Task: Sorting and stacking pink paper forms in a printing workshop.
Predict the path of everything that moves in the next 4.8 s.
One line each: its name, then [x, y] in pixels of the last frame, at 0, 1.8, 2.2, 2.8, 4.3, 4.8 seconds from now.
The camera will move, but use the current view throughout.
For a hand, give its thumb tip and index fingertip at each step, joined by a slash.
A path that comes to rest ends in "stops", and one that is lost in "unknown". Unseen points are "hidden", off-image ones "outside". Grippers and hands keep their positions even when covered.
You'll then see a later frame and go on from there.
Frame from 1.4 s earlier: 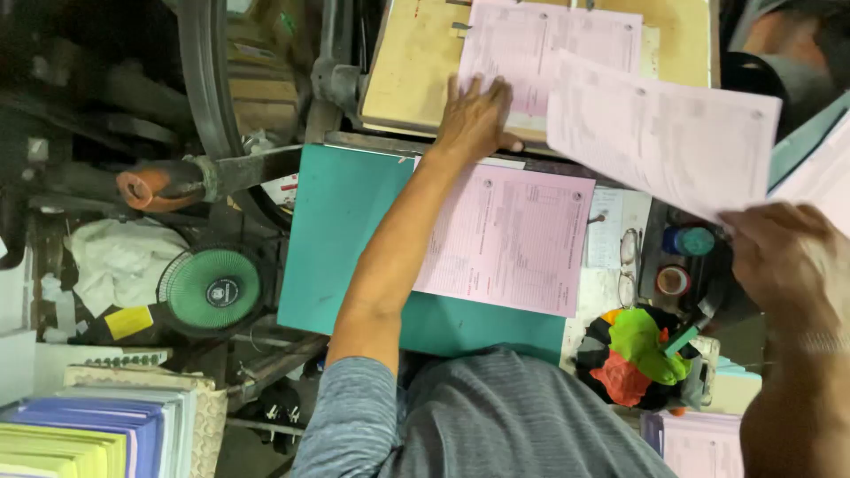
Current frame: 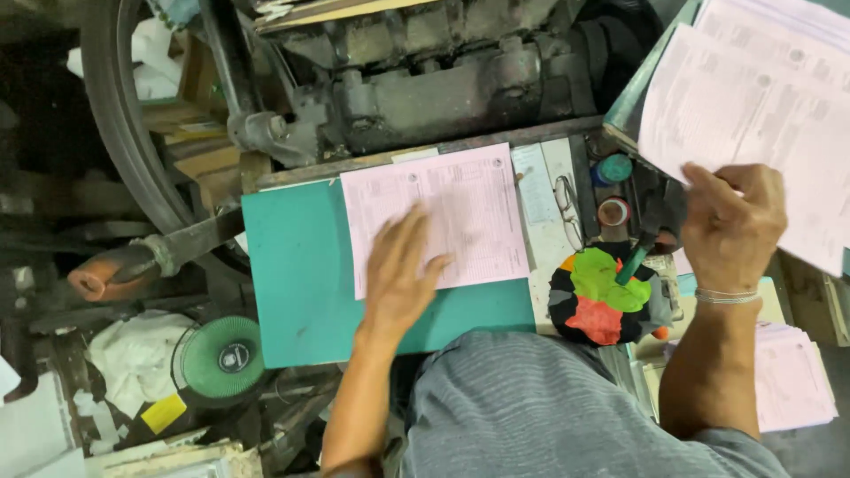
pink paper form: [750, 139] hidden hidden [408, 64] [412, 227] [412, 227]
pink paper form: hidden [672, 110] [615, 102] [543, 91] hidden [395, 59]
pink paper form: hidden hidden hidden hidden [665, 139] [506, 107]
left hand: [450, 259]/[425, 217] [397, 291]/[357, 246] [487, 206]/[470, 159] [410, 129]/[381, 76] [552, 228]/[573, 180] [405, 142]/[372, 86]
right hand: [709, 189]/[690, 173] [651, 182]/[665, 153] unknown

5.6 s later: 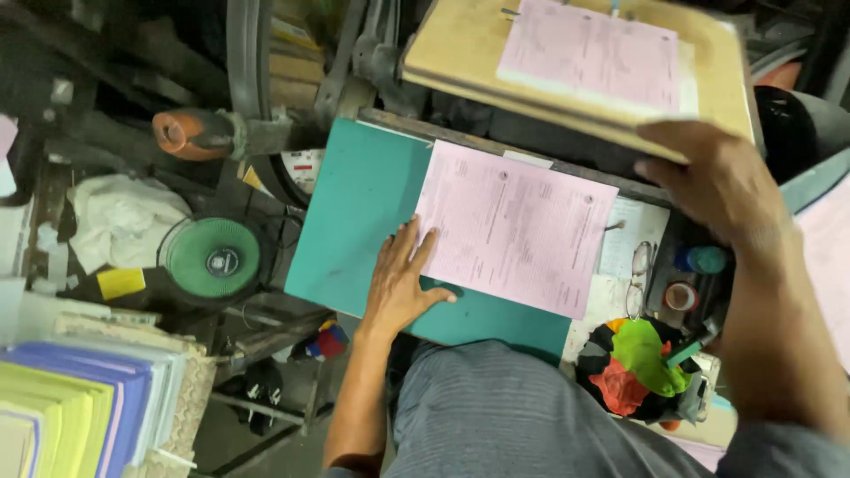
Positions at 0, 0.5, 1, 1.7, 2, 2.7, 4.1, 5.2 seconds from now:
pink paper form: [590, 56] hidden hidden [513, 174] [509, 224] [547, 228] hidden hidden
pink paper form: hidden outside [745, 218] [587, 53] [586, 55] hidden [500, 226] [513, 214]
pink paper form: hidden hidden hidden hidden hidden outside [580, 55] hidden
left hand: [452, 298]/[431, 229] [477, 282]/[460, 211] [639, 230]/[649, 219] [442, 227]/[449, 201] [446, 282]/[434, 230] [559, 275]/[566, 221] [436, 286]/[423, 235] [683, 251]/[693, 241]
right hand: [647, 163]/[650, 127] [828, 311]/outside [779, 316]/[762, 306] [660, 99]/[649, 98] [636, 127]/[632, 99] [805, 310]/[839, 290] [635, 129]/[627, 96] [817, 348]/[801, 337]

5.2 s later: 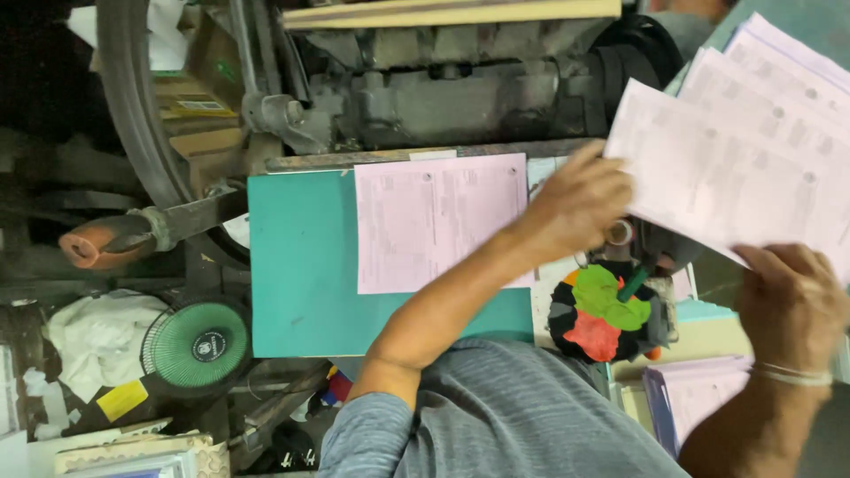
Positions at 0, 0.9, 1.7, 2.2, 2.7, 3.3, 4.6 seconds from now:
pink paper form: [711, 179] [456, 63] [459, 49] [462, 38] [444, 162] [432, 224] [432, 224]
pink paper form: hidden hidden [764, 208] [660, 179] [498, 80] hidden [450, 71]
left hand: [601, 210]/[605, 198] [377, 311]/[366, 280] [466, 271]/[448, 214] [505, 184]/[507, 148] [394, 211]/[391, 189] [401, 304]/[368, 251] [412, 145]/[403, 108]
right hand: [753, 263]/[737, 258] [537, 91]/[522, 74] [695, 239]/[721, 215] [730, 267]/[717, 260] [577, 101]/[574, 103] [552, 165]/[549, 131] [615, 133]/[606, 138]

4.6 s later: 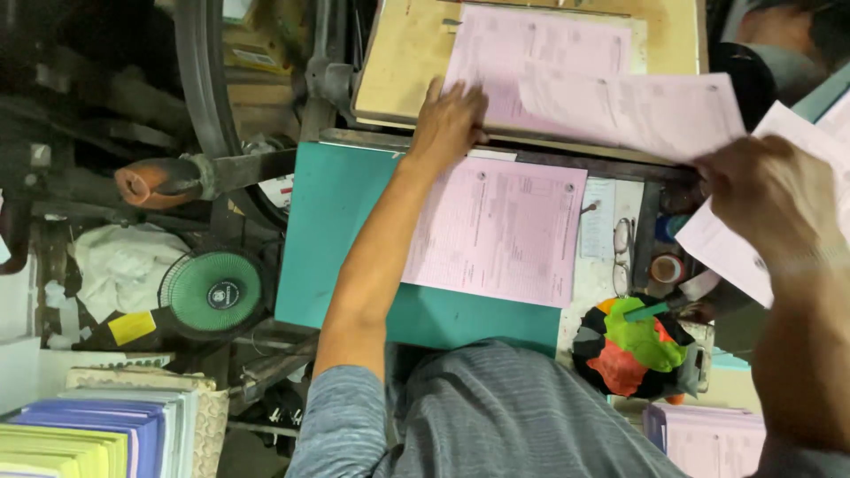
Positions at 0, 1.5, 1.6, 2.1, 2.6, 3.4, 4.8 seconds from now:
pink paper form: [531, 64] [494, 221] [494, 221] [494, 221] hidden hidden hidden
pink paper form: [635, 110] hidden hidden [497, 100] [467, 227] [514, 217] hidden
pink paper form: hidden [771, 219] [745, 215] [594, 84] [536, 54] hidden [475, 218]
pink paper form: hidden hidden hidden hidden hidden outside [525, 54]
left hand: [479, 136]/[478, 96] [667, 243]/[675, 236] [611, 213]/[623, 196] [463, 146]/[465, 115] [418, 296]/[402, 251] [507, 258]/[504, 202] [424, 292]/[394, 237]
right hand: [713, 163]/[699, 166] [778, 297]/[766, 286] [806, 316]/[787, 314] [674, 143]/[666, 149] [595, 106]/[584, 84] [780, 267]/[766, 249] [581, 127]/[578, 97]

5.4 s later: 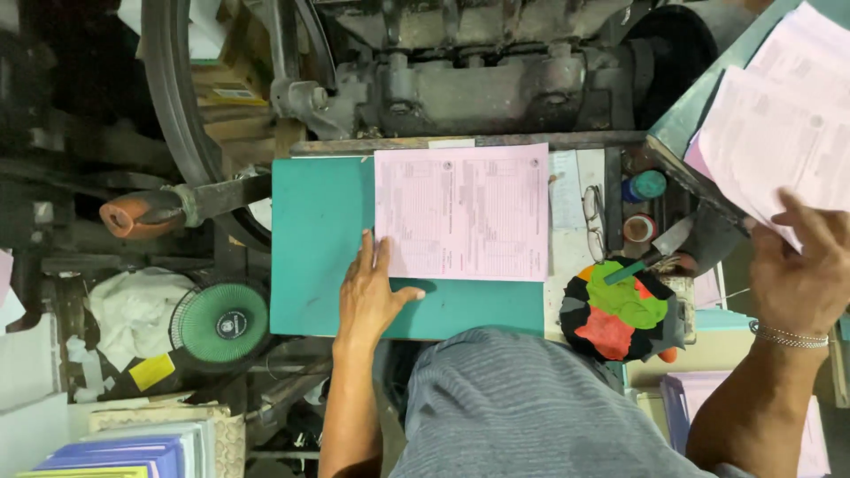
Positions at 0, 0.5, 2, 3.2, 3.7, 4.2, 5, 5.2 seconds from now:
pink paper form: [784, 146] [698, 159] hidden [473, 158] [472, 209] stops
pink paper form: hidden hidden [775, 120] [502, 50] [469, 17] [472, 22] stops
pink paper form: hidden hidden hidden hidden hidden [831, 149] [618, 95] [529, 85]
left hand: [420, 289]/[385, 234] [577, 201]/[580, 189] [422, 279]/[390, 218] [409, 206]/[407, 181] [419, 287]/[379, 227] [448, 271]/[417, 206] [482, 108]/[483, 60] [448, 133]/[437, 118]
right hand: [766, 221]/[784, 196] [733, 248]/[721, 246] [780, 218]/[792, 195] [589, 72]/[581, 75] [563, 124]/[563, 89] [780, 217]/[798, 191] [712, 209]/[695, 199] [643, 143]/[637, 149]

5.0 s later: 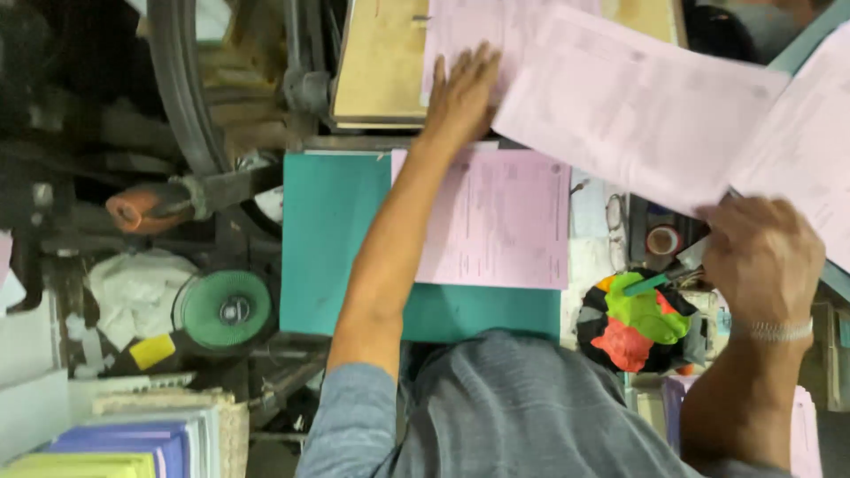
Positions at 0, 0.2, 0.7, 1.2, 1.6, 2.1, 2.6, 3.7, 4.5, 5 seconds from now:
orange-handled press lever: [149, 207] [149, 207] [149, 207] [75, 143] [121, 48] [116, 204] stops
pink paper form: [491, 40] [490, 35] [383, 227] [399, 231] [399, 231] [399, 231] [399, 231] [399, 231] [399, 231] hidden
pink paper form: [637, 109] [544, 94] [505, 39] [772, 179] [749, 135] [593, 66] [504, 22] hidden [468, 135] [453, 225]
pink paper form: hidden hidden hidden hidden hidden hidden hidden [702, 179] [508, 45] [485, 37]
left hand: [492, 116]/[496, 65] [456, 139]/[445, 123] [408, 313]/[394, 268] [38, 73]/[40, 88] [157, 17]/[116, 10] [420, 304]/[378, 230] [424, 296]/[387, 245] [609, 241]/[636, 204] [408, 184]/[404, 158] [417, 296]/[386, 247]
right hand: [732, 233]/[715, 222] [662, 160]/[656, 167] [612, 43]/[602, 48] [786, 229]/[787, 221] [768, 252]/[778, 235] [677, 127]/[664, 128] [579, 47]/[560, 41] [725, 240]/[707, 212] [607, 81]/[598, 80] [569, 149]/[567, 117]

